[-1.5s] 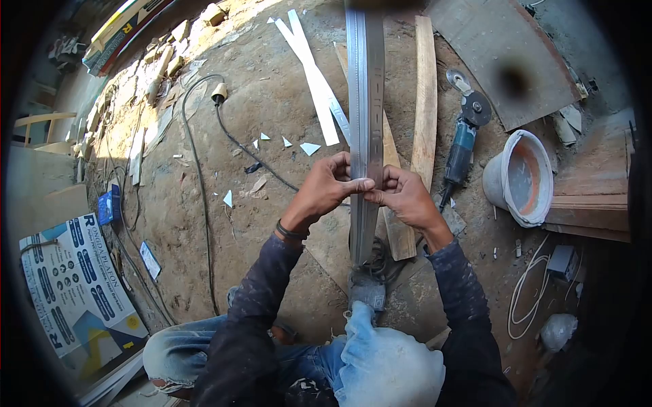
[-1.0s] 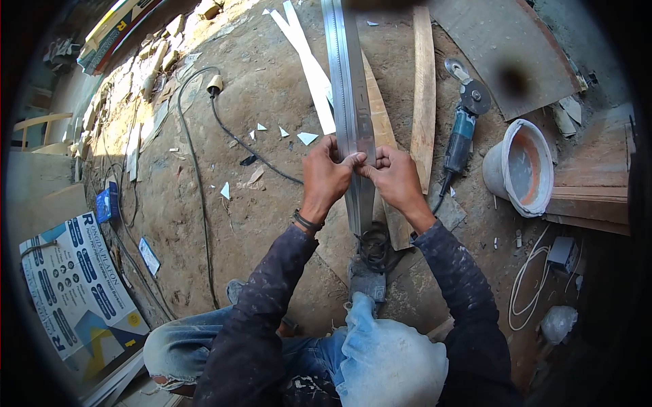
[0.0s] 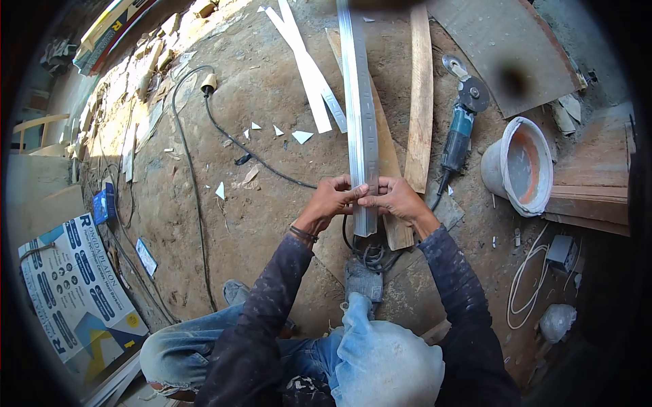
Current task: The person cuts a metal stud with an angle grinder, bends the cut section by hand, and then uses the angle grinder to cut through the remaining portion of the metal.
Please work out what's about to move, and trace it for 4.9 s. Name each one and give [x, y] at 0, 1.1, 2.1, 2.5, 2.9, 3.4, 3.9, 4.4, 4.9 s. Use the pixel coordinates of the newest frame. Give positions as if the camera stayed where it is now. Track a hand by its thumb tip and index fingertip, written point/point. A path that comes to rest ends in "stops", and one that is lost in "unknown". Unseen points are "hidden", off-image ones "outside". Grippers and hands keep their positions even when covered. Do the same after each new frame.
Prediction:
wide silver metal stud: [361, 107] [352, 127] [363, 112] [360, 104] [378, 104] [363, 96] [355, 97] [385, 108] [356, 123]
left hand: [366, 183]/[364, 184] [364, 195]/[355, 189] [376, 167]/[375, 155] [371, 155]/[362, 147] [383, 170]/[376, 153] [374, 138]/[371, 125] [373, 128]/[366, 128] [400, 161]/[390, 155] [368, 118]/[371, 105]
right hand: [361, 200]/[361, 189] [360, 209]/[364, 199] [379, 184]/[381, 175] [373, 168]/[381, 168] [389, 143]/[393, 118] [373, 156]/[370, 142] [369, 145]/[376, 140] [378, 108]/[378, 91] [361, 143]/[357, 132]

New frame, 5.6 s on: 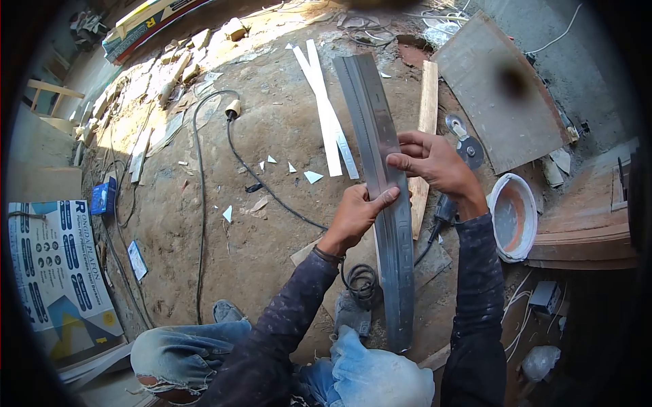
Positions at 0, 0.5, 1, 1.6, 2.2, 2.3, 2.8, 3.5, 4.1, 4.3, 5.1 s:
wide silver metal stud: [387, 198] [379, 212] [375, 228] [382, 224] [373, 215] [373, 216] [343, 193] [359, 175] [369, 177] [371, 169] [372, 163]
left hand: [396, 187]/[395, 190] [385, 158]/[387, 145] [370, 158]/[366, 160] [381, 158]/[387, 162] [366, 149]/[372, 161] [363, 146]/[369, 158] [314, 116]/[336, 124] [322, 87]/[333, 94] [367, 172]/[370, 173] [368, 163]/[370, 164] [377, 184]/[377, 182]
right hand: [390, 156]/[389, 145] [371, 178]/[366, 176] [365, 175]/[373, 179] [366, 136]/[361, 121] [340, 126]/[340, 124] [338, 124]/[341, 121] [397, 160]/[386, 171] [381, 216]/[387, 239] [404, 192]/[411, 187] [379, 244]/[377, 237] [375, 233]/[369, 231]

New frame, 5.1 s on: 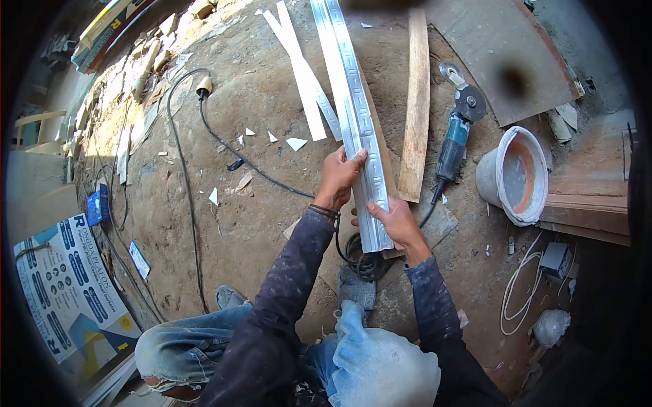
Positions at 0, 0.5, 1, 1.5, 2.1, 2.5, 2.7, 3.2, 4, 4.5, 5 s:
wide silver metal stud: [358, 122] [357, 118] [358, 107] stops
teal angle grinder: [458, 131] [458, 131] [458, 131] [458, 131] [458, 131] [458, 131] [460, 132] [472, 146] [468, 217] stops
left hand: [366, 145]/[367, 142] [368, 138]/[364, 141] [373, 142]/[350, 146] [373, 142]/[350, 136] [364, 137]/[344, 129] [372, 177]/[355, 167] [374, 186]/[362, 177] [433, 203]/[420, 188] [455, 236]/[446, 228] [453, 231]/[438, 244] [449, 232]/[436, 235]
right hand: [368, 200]/[363, 198] [380, 185]/[389, 183] [383, 192]/[403, 176] [366, 207]/[392, 178] [374, 199]/[392, 177] [450, 186]/[451, 183] [458, 142]/[472, 144] [459, 139]/[458, 147] [505, 211]/[456, 195] [497, 215]/[459, 199] [491, 213]/[454, 197]

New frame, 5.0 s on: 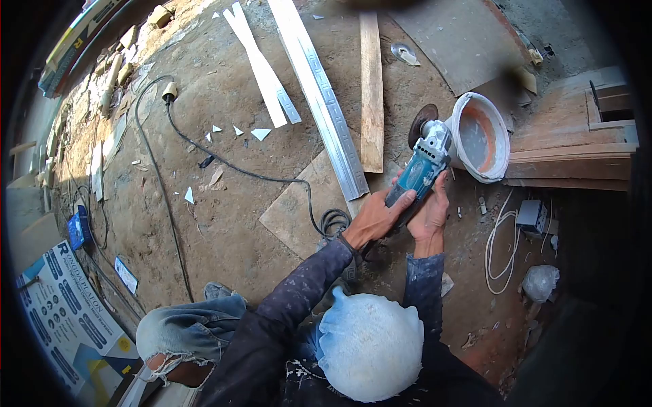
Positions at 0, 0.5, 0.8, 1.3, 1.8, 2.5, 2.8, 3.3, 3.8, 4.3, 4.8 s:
wide silver metal stud: [318, 92] [318, 92] [319, 94] [327, 111] [331, 114] stops
teal angle grinder: [421, 171] [424, 170] [431, 172] [418, 220] [397, 221] [390, 223] [390, 223] [390, 223] [391, 223] [390, 221] [389, 216]
left hand: [413, 190]/[403, 198] [412, 191]/[393, 196] [360, 176]/[349, 180] [343, 161]/[327, 160] [341, 164]/[332, 165] stops
right hand: [451, 169]/[414, 159] [423, 159]/[415, 168] [428, 164]/[421, 164] [411, 222]/[416, 210] [390, 233]/[400, 211] [385, 234]/[397, 211] [385, 234]/[397, 211] [385, 233]/[398, 210] [386, 234]/[397, 210] [385, 232]/[396, 209] [382, 227]/[394, 204]

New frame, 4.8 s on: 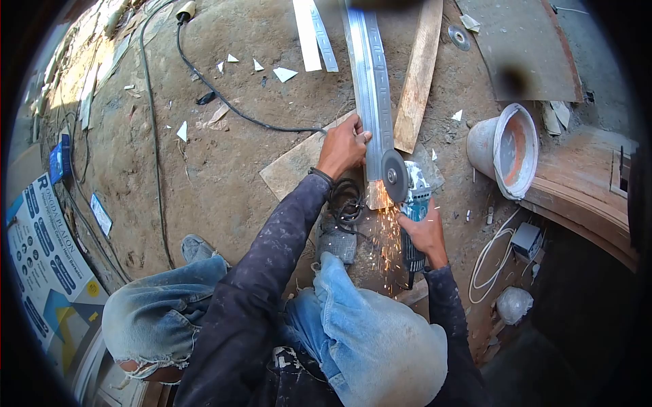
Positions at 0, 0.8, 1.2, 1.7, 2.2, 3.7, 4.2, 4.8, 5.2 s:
teal angle grinder: [416, 208] [416, 198] [415, 194] [416, 186] [417, 177] [416, 148] [416, 136] [416, 123] [415, 116]
right hand: [399, 214]/[416, 192] [400, 204]/[420, 182] [399, 200]/[422, 178] [400, 191]/[421, 172] [400, 184]/[420, 164] [401, 152]/[414, 137] unknown

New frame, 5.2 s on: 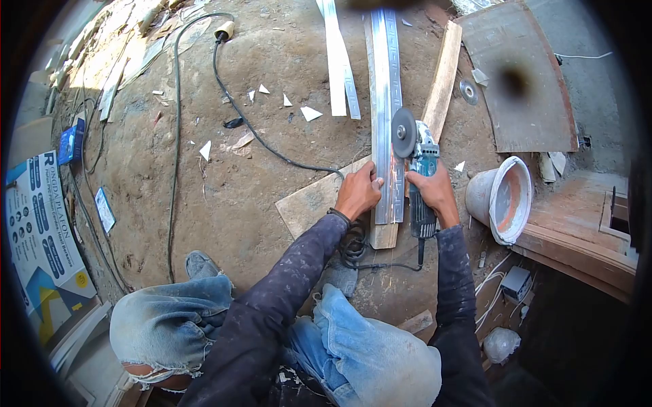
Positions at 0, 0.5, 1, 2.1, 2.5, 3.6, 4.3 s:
wide silver metal stud: [387, 118] [386, 118] [387, 117] [388, 112] [389, 111] [390, 104] [390, 103]
teal angle grinder: [424, 167] [424, 156] [423, 145] [424, 124] [423, 116] [421, 94] [419, 80]
right hand: [409, 171]/[421, 159] [410, 159]/[422, 150] [410, 149]/[420, 140] [409, 127]/[413, 122] [409, 120]/[415, 116] [407, 95]/[415, 103] [406, 81]/[416, 92]

